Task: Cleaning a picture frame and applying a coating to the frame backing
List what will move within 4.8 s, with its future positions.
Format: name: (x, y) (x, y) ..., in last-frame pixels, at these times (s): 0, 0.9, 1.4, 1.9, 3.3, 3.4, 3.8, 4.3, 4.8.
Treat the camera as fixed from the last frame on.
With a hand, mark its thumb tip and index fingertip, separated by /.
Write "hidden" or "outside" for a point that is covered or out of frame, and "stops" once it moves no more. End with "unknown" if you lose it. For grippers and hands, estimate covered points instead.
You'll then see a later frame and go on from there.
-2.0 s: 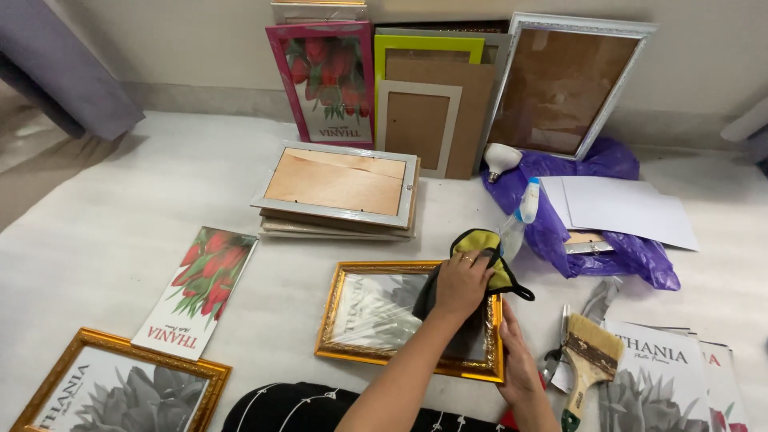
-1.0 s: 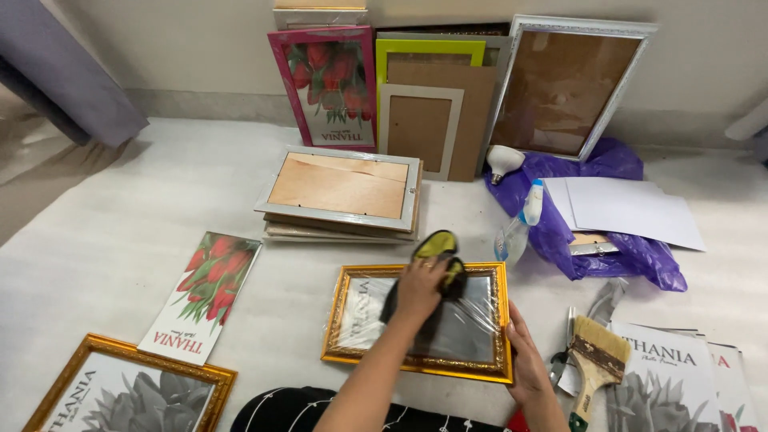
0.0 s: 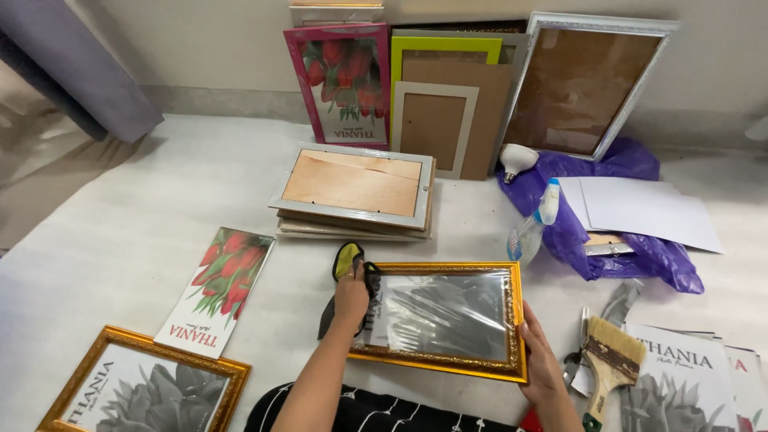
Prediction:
yellow and black cleaning cloth: (350, 278) (343, 309) (449, 347) (427, 340) (480, 303) (497, 299) (362, 294) (470, 326) (349, 319)
left hand: (360, 284)/(360, 260) (350, 325)/(352, 300) (475, 373)/(475, 344) (448, 349)/(448, 327) (508, 295)/(494, 267) (528, 294)/(519, 269) (380, 281)/(368, 260) (502, 321)/(487, 290) (363, 318)/(352, 299)
right hand: (521, 326)/(520, 303) (521, 328)/(520, 305) (521, 329)/(520, 306) (527, 329)/(518, 307) (529, 329)/(521, 306) (530, 340)/(522, 334) (527, 333)/(519, 309) stops

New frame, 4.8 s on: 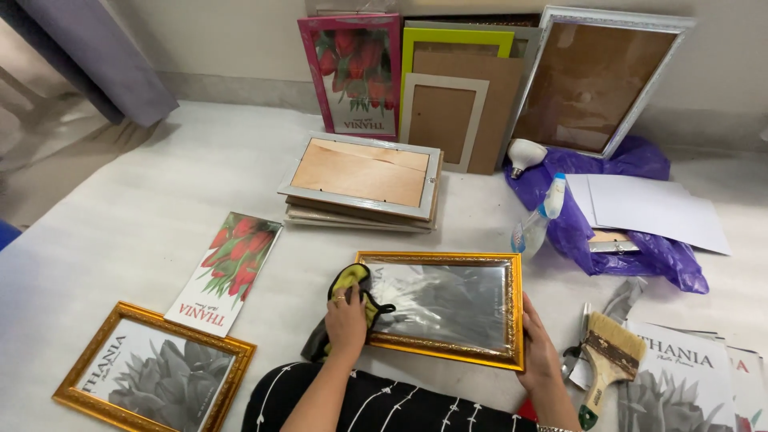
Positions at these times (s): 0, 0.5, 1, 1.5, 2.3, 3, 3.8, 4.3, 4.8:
ornate gold picture frame with grey flower print: (434, 308) (431, 309) (435, 308) (431, 308) (429, 318) (474, 311) (468, 327) (381, 361) (214, 359)
yellow and black cleaning cloth: (349, 302) (488, 335) (357, 307) (458, 275) (316, 303) (308, 306) stops
left hand: (364, 303)/(354, 284) (513, 340)/(506, 310) (374, 302)/(362, 285) (481, 268)/(475, 244) (321, 298)/(299, 286) (355, 301)/(345, 295) (305, 297)/(320, 294) (243, 346)/(231, 306) (78, 340)/(80, 322)
right hand: (525, 317)/(519, 294) (525, 323)/(519, 303) (524, 315)/(516, 294) (524, 315)/(518, 294) (514, 324)/(504, 321) (580, 336)/(572, 330) (529, 345)/(533, 325) (482, 356)/(474, 361) (241, 364)/(249, 347)

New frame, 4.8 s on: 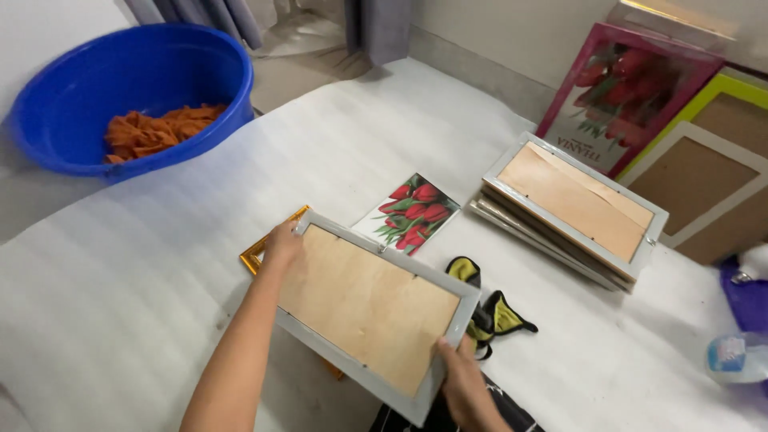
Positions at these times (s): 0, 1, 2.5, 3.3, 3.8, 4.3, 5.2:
ornate gold picture frame with grey flower print: (366, 310) (325, 302) (316, 281) stops
silver-edged picture frame with cracked wooden backing: (575, 203) (575, 203) (575, 203) (632, 238) (635, 396) (604, 385) (608, 387)
left hand: (293, 239)/(295, 224) (287, 236)/(291, 220) (481, 218)/(469, 201) (516, 220)/(509, 206) (506, 362)/(507, 348) (506, 356)/(497, 343) (521, 341)/(498, 318)
right hand: (443, 343)/(440, 328) (377, 347)/(383, 334) (649, 303)/(650, 298) (708, 341)/(713, 329) outside outside outside

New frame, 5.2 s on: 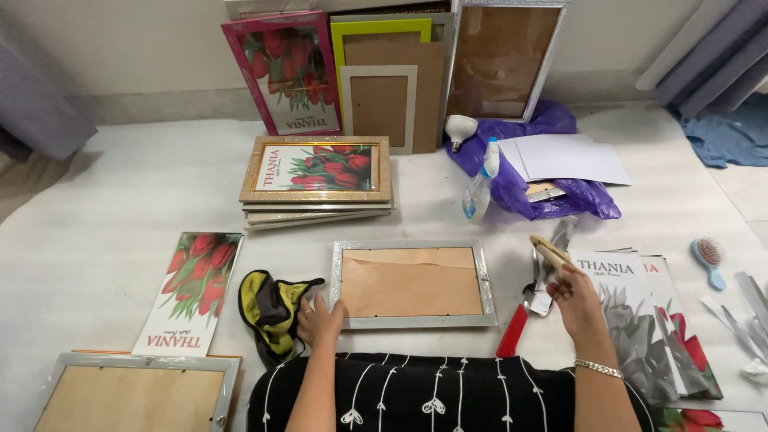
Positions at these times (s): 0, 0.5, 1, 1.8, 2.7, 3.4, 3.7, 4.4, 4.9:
wide paintbrush with green-tipped wooden handle: (558, 260) (529, 274) (496, 285) (491, 235) (480, 225) (382, 297) (436, 308) (339, 276) (362, 245)
left hand: (340, 300)/(318, 294) (340, 290)/(311, 285) (344, 291)/(311, 286) (342, 290)/(310, 286) (338, 292)/(309, 289) (317, 291)/(310, 290) (322, 288)/(313, 289) (314, 284)/(310, 287) (325, 286)/(314, 287)
right hand: (563, 272)/(565, 263) (508, 275)/(520, 276) (484, 278)/(489, 273) (483, 226)/(488, 227) (472, 221)/(472, 216) (375, 312)/(377, 304) (428, 325)/(435, 310) (333, 277)/(335, 273) (361, 231)/(369, 235)

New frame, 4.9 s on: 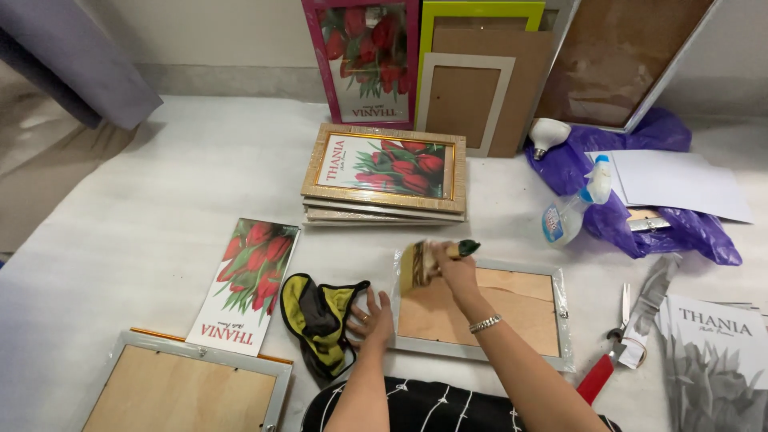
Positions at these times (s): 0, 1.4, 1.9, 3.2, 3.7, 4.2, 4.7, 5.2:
wide paintbrush with green-tipped wooden handle: (432, 260) (481, 261) (577, 255) (536, 271) (575, 299) (568, 304) (576, 307) (412, 279)
right hand: (433, 245)/(439, 250) (474, 266)/(474, 261) (562, 265)/(580, 258) (530, 269)/(533, 267) (570, 275)/(580, 285) (556, 282)/(578, 298) (556, 302)/(569, 299) (411, 273)/(413, 272)

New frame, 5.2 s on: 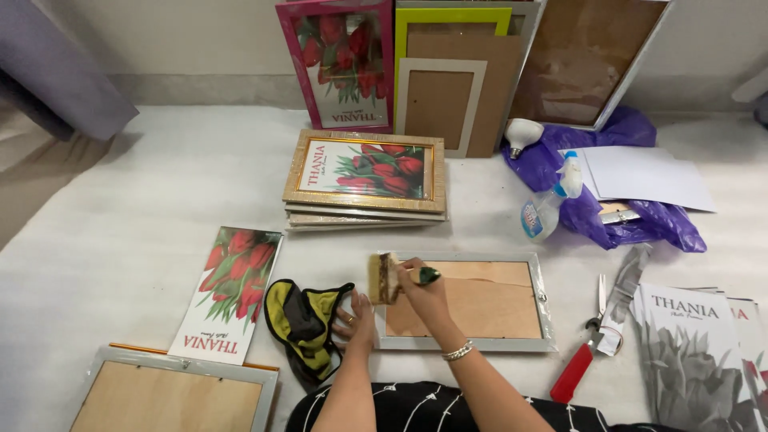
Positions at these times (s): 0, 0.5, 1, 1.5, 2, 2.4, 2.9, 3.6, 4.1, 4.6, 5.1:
wide paintbrush with green-tipped wooden handle: (397, 277) (544, 261) (405, 251) (558, 299) (523, 319) (529, 324) (531, 321) (415, 315) (555, 307) (411, 281) (537, 273)
left hand: (364, 296)/(351, 293) (370, 296)/(352, 291) (364, 296)/(352, 292) (366, 297)/(355, 291) (391, 298)/(386, 282) (376, 282)/(376, 286) (230, 252)/(250, 248) (377, 331)/(376, 325) (378, 318)/(377, 311) (370, 317)/(369, 312) (379, 314)/(379, 301)
right hand: (396, 271)/(397, 270) (532, 252)/(540, 260) (411, 243)/(413, 242) (542, 291)/(552, 293) (519, 315)/(517, 314) (539, 317)/(535, 319) (543, 315)/(540, 316) (410, 312)/(412, 307) (542, 298)/(548, 301) (408, 276)/(410, 275) (523, 264)/(532, 269)

